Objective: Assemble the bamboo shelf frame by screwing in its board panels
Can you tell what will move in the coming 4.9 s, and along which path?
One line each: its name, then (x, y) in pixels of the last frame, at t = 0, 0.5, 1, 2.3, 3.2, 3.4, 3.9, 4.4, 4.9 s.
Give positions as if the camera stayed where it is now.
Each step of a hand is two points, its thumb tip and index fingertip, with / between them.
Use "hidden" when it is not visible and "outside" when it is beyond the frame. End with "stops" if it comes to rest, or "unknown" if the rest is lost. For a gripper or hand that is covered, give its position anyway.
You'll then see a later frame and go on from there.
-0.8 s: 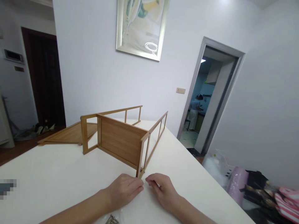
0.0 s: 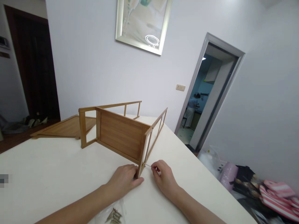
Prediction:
left hand: (141, 176)/(136, 177) (139, 179)/(135, 180) (139, 178)/(135, 179) (139, 178)/(143, 168) stops

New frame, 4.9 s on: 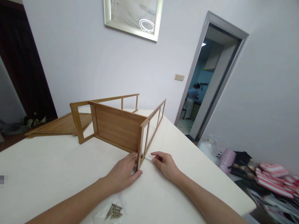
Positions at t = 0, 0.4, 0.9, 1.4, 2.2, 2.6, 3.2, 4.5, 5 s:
right hand: (153, 159)/(150, 156) (154, 157)/(152, 156) (157, 156)/(154, 155) (156, 156)/(155, 158) (156, 160)/(152, 160) (156, 160)/(151, 158) (159, 160)/(155, 161) (154, 163)/(151, 166) (153, 161)/(150, 163)

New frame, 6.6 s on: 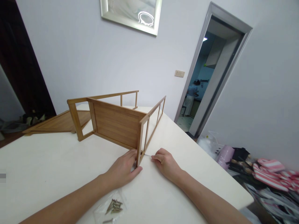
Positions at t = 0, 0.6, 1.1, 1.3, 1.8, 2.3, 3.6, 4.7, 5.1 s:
right hand: (153, 158)/(150, 160) (154, 158)/(150, 160) (154, 162)/(153, 166) (152, 164)/(153, 169) (157, 158)/(152, 161) (156, 155)/(153, 154) (156, 155)/(155, 157) (156, 157)/(155, 162) (155, 158)/(152, 160)

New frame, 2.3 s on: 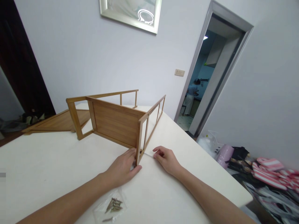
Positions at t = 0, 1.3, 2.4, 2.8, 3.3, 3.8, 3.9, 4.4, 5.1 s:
right hand: (156, 154)/(153, 153) (155, 154)/(155, 156) (155, 156)/(155, 161) (155, 157)/(152, 159) (159, 154)/(155, 156) (156, 155)/(153, 157) (157, 156)/(152, 157) (157, 156)/(154, 157) (154, 157)/(152, 160)

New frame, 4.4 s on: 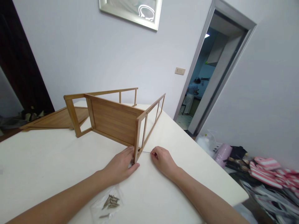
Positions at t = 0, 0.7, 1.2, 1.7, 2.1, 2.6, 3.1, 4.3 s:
right hand: (155, 154)/(152, 155) (152, 155)/(150, 158) (149, 157)/(148, 159) (151, 155)/(147, 156) (154, 155)/(147, 157) (153, 155)/(147, 154) (154, 151)/(151, 148) (154, 152)/(154, 155)

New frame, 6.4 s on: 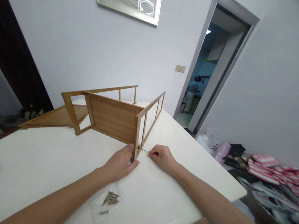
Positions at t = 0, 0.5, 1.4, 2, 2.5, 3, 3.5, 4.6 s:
right hand: (149, 154)/(149, 155) (150, 153)/(149, 155) (150, 153)/(148, 155) (148, 156)/(146, 155) (150, 156)/(148, 159) stops

